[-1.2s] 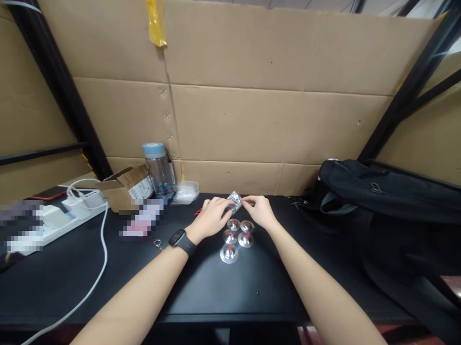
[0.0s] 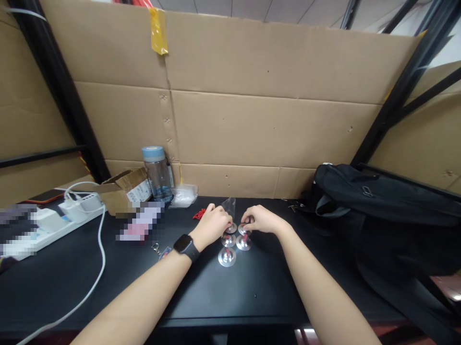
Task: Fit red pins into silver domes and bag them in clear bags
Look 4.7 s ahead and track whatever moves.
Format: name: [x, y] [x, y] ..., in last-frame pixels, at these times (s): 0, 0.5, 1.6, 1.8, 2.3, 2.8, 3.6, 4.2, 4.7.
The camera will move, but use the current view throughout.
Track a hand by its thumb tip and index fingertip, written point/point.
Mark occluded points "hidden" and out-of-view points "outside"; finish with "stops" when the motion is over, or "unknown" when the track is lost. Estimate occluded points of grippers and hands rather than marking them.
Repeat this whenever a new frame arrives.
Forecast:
silver dome with red loop: [230, 228] [226, 208] [228, 202] [230, 202] [229, 204] [237, 206] [244, 214] [244, 222] [244, 222]
silver dome with red loop: [245, 228] [244, 225] [232, 202] [232, 201] [231, 204] [239, 206] [246, 212] [245, 221] [245, 221]
small clear plastic bag: [229, 206] [229, 206] [229, 206] [229, 206] [230, 209] [230, 212] [230, 219] stops
left hand: [231, 223]/[229, 228] [222, 206]/[224, 207] [224, 199]/[225, 199] [225, 200]/[226, 200] [226, 203]/[226, 202] [223, 216]/[226, 208] [228, 225]/[228, 215] [228, 221]/[228, 214] [225, 217]/[223, 219]
right hand: [245, 230]/[242, 224] [249, 224]/[244, 225] [233, 204]/[236, 203] [233, 204]/[235, 204] [234, 205]/[232, 193] [238, 214]/[236, 198] [246, 219]/[239, 211] [245, 228]/[242, 221] [243, 229]/[241, 221]

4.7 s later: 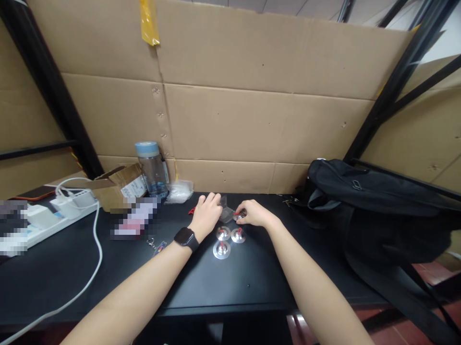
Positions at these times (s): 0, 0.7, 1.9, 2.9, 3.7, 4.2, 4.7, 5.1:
silver dome with red loop: [238, 217] [238, 214] [247, 196] [247, 197] [237, 207] [239, 212] [238, 212] [232, 211]
silver dome with red loop: [240, 216] [239, 213] [249, 196] [249, 197] [239, 206] [241, 212] [240, 211] [233, 210]
small clear plastic bag: [226, 212] [224, 207] [226, 200] [222, 205] [232, 211] [228, 205] stops
left hand: [220, 211]/[218, 214] [228, 218]/[226, 214] [221, 199]/[222, 199] [220, 197]/[220, 194] [231, 225]/[235, 215] [227, 221]/[234, 216] [227, 223]/[234, 218] [226, 225]/[234, 220]
right hand: [238, 223]/[236, 216] [235, 221]/[234, 216] [250, 195]/[249, 195] [251, 196]/[250, 196] [246, 200]/[244, 201] [245, 212]/[240, 212] [246, 218]/[240, 217] [238, 214]/[236, 213]

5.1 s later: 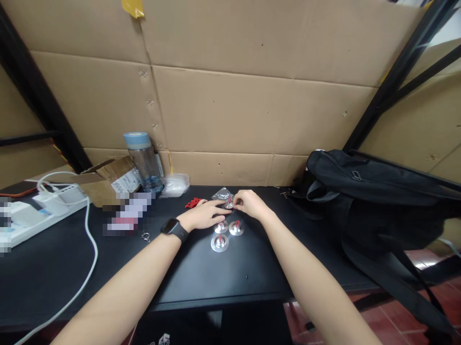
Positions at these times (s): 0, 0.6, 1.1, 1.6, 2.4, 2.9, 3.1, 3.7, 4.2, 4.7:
silver dome with red loop: [230, 204] [230, 202] [227, 199] [227, 201] [226, 202] [226, 200] [228, 197] [229, 202] [216, 193] [205, 189]
silver dome with red loop: [230, 203] [231, 202] [228, 198] [228, 200] [227, 201] [226, 200] [228, 196] [229, 201] [216, 193] [205, 189]
small clear plastic bag: [223, 197] [225, 201] [225, 200] [227, 202] [227, 202] [226, 200] [227, 197] [228, 202] [216, 192] [205, 189]
left hand: [224, 218]/[232, 213] [224, 220]/[234, 217] [215, 210]/[225, 214] [219, 201]/[219, 203] [216, 202]/[221, 199] [220, 208]/[223, 204] [222, 199]/[222, 199] [221, 205]/[228, 204] [216, 200]/[220, 197] [206, 195]/[207, 189]
right hand: [236, 207]/[235, 206] [233, 206]/[236, 199] [227, 204]/[229, 196] [234, 200]/[234, 201] [237, 204]/[231, 199] [232, 201]/[229, 202] [233, 194]/[231, 194] [236, 199]/[231, 200] [243, 195]/[239, 194] [255, 197]/[251, 193]

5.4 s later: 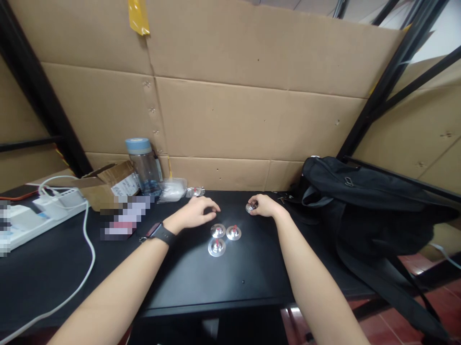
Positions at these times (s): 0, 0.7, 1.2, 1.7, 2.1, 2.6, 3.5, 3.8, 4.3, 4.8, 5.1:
silver dome with red loop: [218, 231] [218, 231] [218, 231] [219, 231] [216, 217] [209, 196] [218, 201] [219, 201] [220, 200] [231, 199] [233, 198]
silver dome with red loop: [233, 233] [233, 233] [233, 233] [233, 232] [233, 227] [228, 194] [219, 200] [220, 201] [222, 200] [233, 199] [235, 198]
left hand: [216, 213]/[220, 212] [207, 221]/[217, 219] [200, 212]/[198, 207] [221, 232]/[222, 229] [217, 212]/[217, 215] [209, 194]/[209, 196] [214, 199]/[215, 199] [215, 201]/[214, 204] [174, 201]/[179, 192] [167, 202]/[176, 194] [169, 187]/[172, 186]
right hand: [252, 214]/[248, 205] [251, 213]/[247, 204] [253, 213]/[248, 204] [237, 235]/[234, 229] [235, 223]/[235, 225] [233, 191]/[233, 196] [219, 199]/[222, 189] [220, 198]/[218, 194] [219, 207]/[220, 194] [231, 207]/[227, 194] [232, 206]/[228, 193]

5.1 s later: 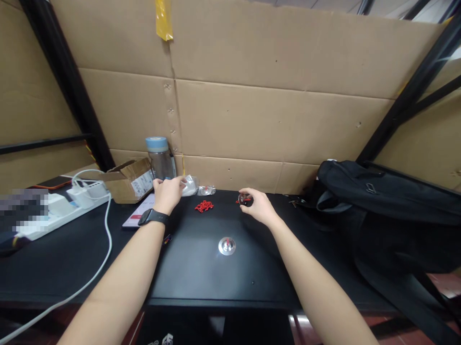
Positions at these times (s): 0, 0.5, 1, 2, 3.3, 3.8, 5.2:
silver dome with red loop: [244, 199] [251, 195] [252, 198] [247, 216] [238, 209] [238, 207] [235, 204]
silver dome with red loop: [246, 199] [252, 194] [254, 197] [249, 214] [239, 208] [239, 206] [236, 204]
small clear plastic bag: [188, 185] [236, 207] [243, 219] [235, 210] [233, 210] [235, 210] [235, 202]
left hand: [183, 185]/[185, 184] [236, 206]/[238, 207] [241, 218]/[245, 227] [240, 234]/[246, 224] [233, 225]/[241, 221] [230, 226]/[238, 224] [227, 205]/[227, 204]
right hand: [243, 207]/[240, 194] [250, 202]/[248, 189] [253, 205]/[248, 192] [253, 222]/[246, 217] [237, 213]/[241, 206] [238, 208]/[242, 205] [244, 208]/[244, 207]

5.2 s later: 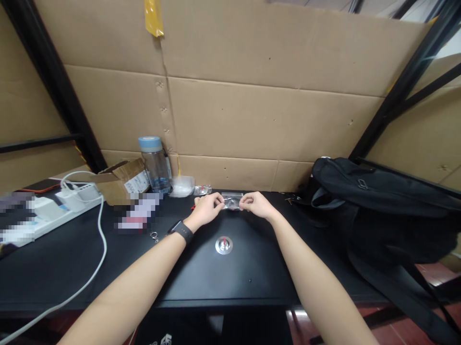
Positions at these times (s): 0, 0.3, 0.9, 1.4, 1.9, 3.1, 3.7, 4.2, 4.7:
silver dome with red loop: [232, 203] [232, 205] [232, 206] [235, 213] [234, 212] [222, 192] stops
silver dome with red loop: [233, 203] [233, 205] [233, 206] [235, 212] [234, 211] [222, 192] stops
small clear plastic bag: [231, 201] [232, 205] [232, 206] [234, 213] [234, 212] [221, 192] stops
small clear plastic bag: hidden hidden hidden hidden hidden hidden [184, 187] [182, 186] [232, 203]
left hand: [224, 204]/[224, 203] [224, 207]/[230, 202] [227, 207]/[229, 207] [229, 214]/[231, 212] [229, 214]/[231, 210] [209, 209]/[211, 202] [182, 198]/[185, 192] [177, 191]/[178, 192] [231, 205]/[234, 208]
right hand: [240, 206]/[240, 206] [243, 209]/[234, 201] [237, 205]/[233, 206] [239, 207]/[235, 206] [236, 215]/[231, 210] [243, 203]/[239, 197] [259, 211]/[254, 206] stops

